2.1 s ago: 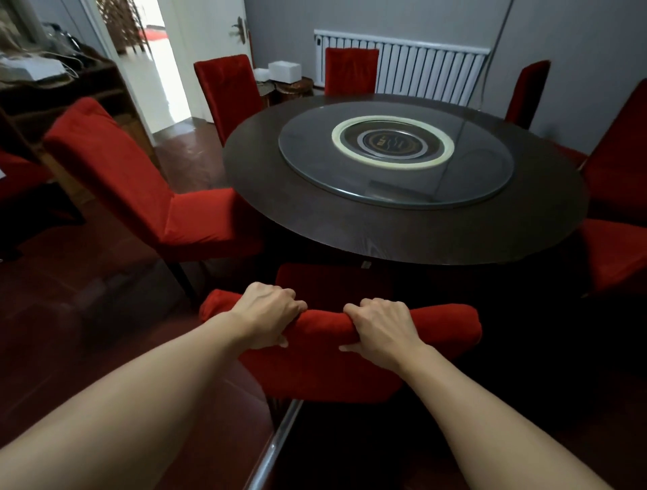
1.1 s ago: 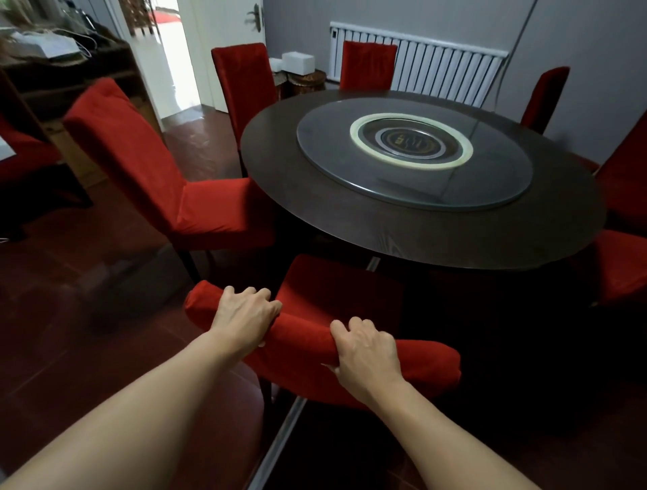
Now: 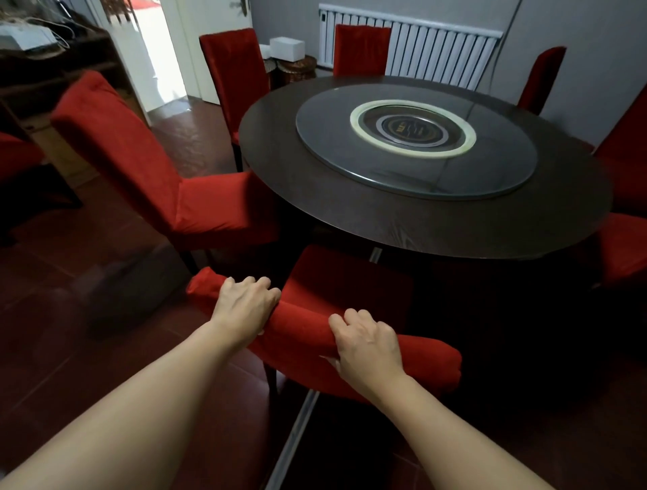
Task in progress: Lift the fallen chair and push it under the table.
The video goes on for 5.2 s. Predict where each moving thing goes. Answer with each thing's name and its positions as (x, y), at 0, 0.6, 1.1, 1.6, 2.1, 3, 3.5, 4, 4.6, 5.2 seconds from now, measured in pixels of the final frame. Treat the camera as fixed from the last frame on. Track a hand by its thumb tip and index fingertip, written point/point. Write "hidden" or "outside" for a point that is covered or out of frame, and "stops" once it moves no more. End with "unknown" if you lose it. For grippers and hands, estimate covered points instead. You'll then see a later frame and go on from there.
red covered dining chair: (323, 335) (324, 336) (336, 331) (336, 331) (336, 331) hidden hidden hidden hidden hidden
red covered dining chair: (624, 248) (624, 248) (624, 248) (624, 248) (624, 248) (624, 248) (624, 248) (624, 248) outside outside
left hand: (269, 322)/(273, 296) (269, 329)/(280, 294) (342, 320)/(335, 277) (471, 323)/(466, 278) outside outside outside outside outside outside
right hand: (323, 375)/(341, 343) (321, 371)/(337, 329) (361, 331)/(380, 281) (521, 355)/(533, 295) outside outside outside outside outside outside

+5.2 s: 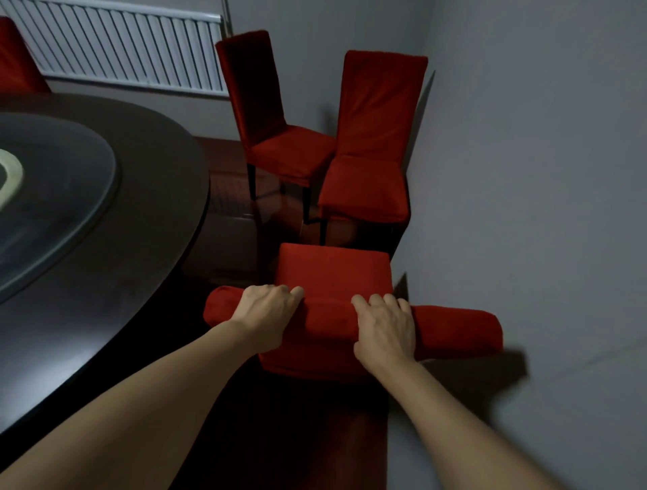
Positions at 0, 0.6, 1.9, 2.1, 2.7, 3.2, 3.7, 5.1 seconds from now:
red covered dining chair: (334, 325) (325, 354) (294, 402) (289, 400) (270, 388) (279, 375) (257, 384) (250, 351)
left hand: (280, 320)/(297, 292) (238, 397)/(255, 370) outside outside outside outside outside (216, 432)/(201, 415)
right hand: (361, 327)/(352, 300) (339, 397)/(325, 357) outside outside (315, 468)/(268, 444) (319, 437)/(272, 411) (292, 449)/(240, 429) (276, 339)/(231, 335)

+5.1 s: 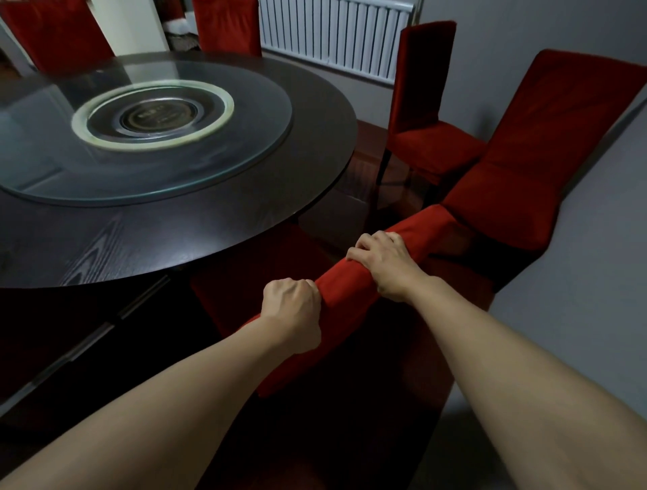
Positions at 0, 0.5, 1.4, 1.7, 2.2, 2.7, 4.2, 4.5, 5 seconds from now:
red covered dining chair: (332, 303) (331, 301) (343, 321) stops
left hand: (313, 309)/(308, 293) (332, 306)/(322, 286) (383, 245)/(356, 232) (423, 202)/(398, 191) (435, 177)/(416, 161) (452, 139)/(434, 126) (428, 45)/(420, 39) (420, 33)/(416, 26) (422, 20)/(423, 12)
right hand: (375, 274)/(343, 255) (381, 266)/(354, 247) (423, 243)/(397, 208) (469, 202)/(440, 172) (449, 183)/(441, 155) (461, 146)/(453, 123) (436, 53)/(435, 38) (428, 38)/(429, 25) (427, 26)/(433, 15)

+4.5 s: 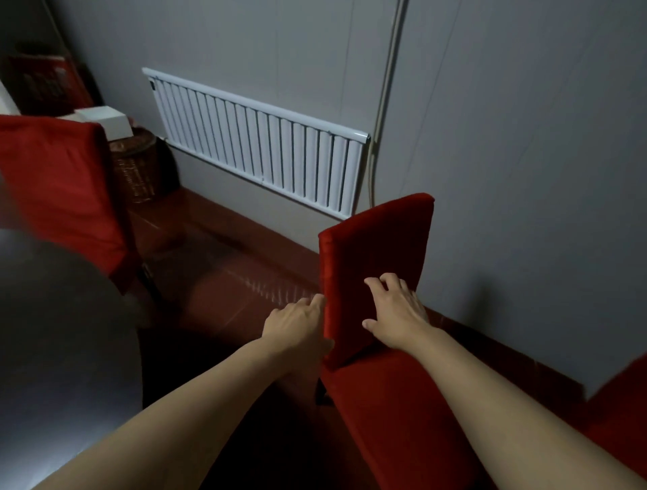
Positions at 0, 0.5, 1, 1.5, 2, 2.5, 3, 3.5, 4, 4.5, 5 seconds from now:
red covered dining chair: (379, 338) (379, 338) (379, 338) (379, 338) (387, 356) (384, 368) (383, 350) (364, 341) (332, 333) (314, 327) (298, 332)
left hand: (334, 334)/(326, 296) (356, 233)/(361, 209) (380, 204)/(393, 192) (377, 200)/(401, 197) (382, 213)/(404, 217) (385, 218)/(399, 222) (362, 210)/(374, 212) (349, 198)/(357, 202) (333, 190)/(334, 193) (320, 188)/(315, 192) (322, 193)/(316, 197)
right hand: (361, 318)/(367, 274) (371, 237)/(384, 211) (400, 215)/(407, 196) (393, 212)/(411, 206) (386, 209)/(398, 222) (359, 223)/(379, 228) (348, 211)/(358, 215) (335, 201)/(342, 206) (313, 188)/(315, 193) (297, 182)/(295, 187) (297, 187)/(296, 191)

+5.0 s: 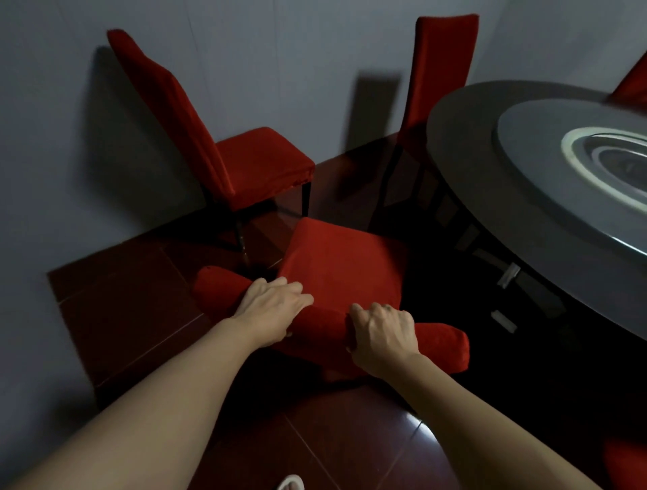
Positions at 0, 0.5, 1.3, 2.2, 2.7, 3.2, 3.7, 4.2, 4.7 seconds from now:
red covered dining chair: (332, 313) (336, 297) (342, 307) (332, 310) (328, 315) (332, 304) (362, 302) (383, 320) (401, 336)
left hand: (292, 321)/(311, 300) (304, 294)/(315, 272) (284, 310)/(303, 278) (240, 271)/(259, 252) (233, 260)/(254, 239) (241, 230)/(263, 212) (282, 224)/(306, 206) (311, 241)/(336, 225) (340, 259)/(367, 243)
right hand: (344, 329)/(351, 306) (344, 302)/(357, 285) (333, 319)/(364, 295) (267, 304)/(302, 285) (254, 294)/(292, 280) (261, 245)/(295, 241) (300, 236)/(335, 234) (329, 257)/(364, 254) (366, 280)/(402, 276)

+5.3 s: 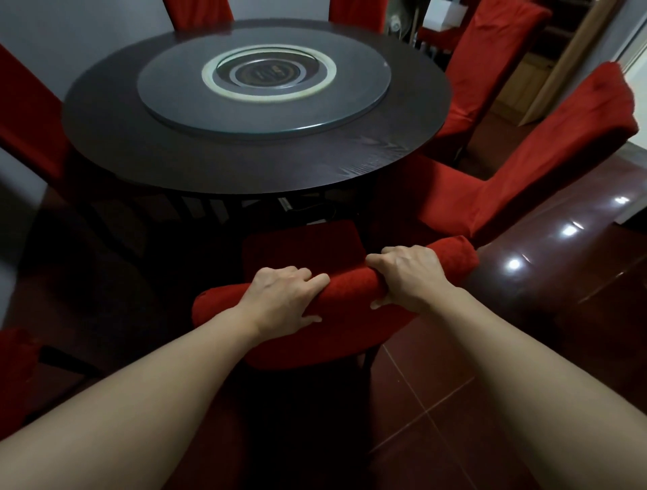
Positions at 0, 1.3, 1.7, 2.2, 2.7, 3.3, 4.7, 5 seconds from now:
red covered dining chair: (329, 301) (341, 284) stops
red covered dining chair: (14, 379) (14, 379) (14, 379) (14, 379) (14, 379) outside outside outside
left hand: (328, 311)/(324, 275) (257, 340)/(236, 272) outside outside unknown
right hand: (364, 304)/(368, 265) (314, 326)/(309, 261) (30, 459)/(26, 357) outside outside outside outside outside

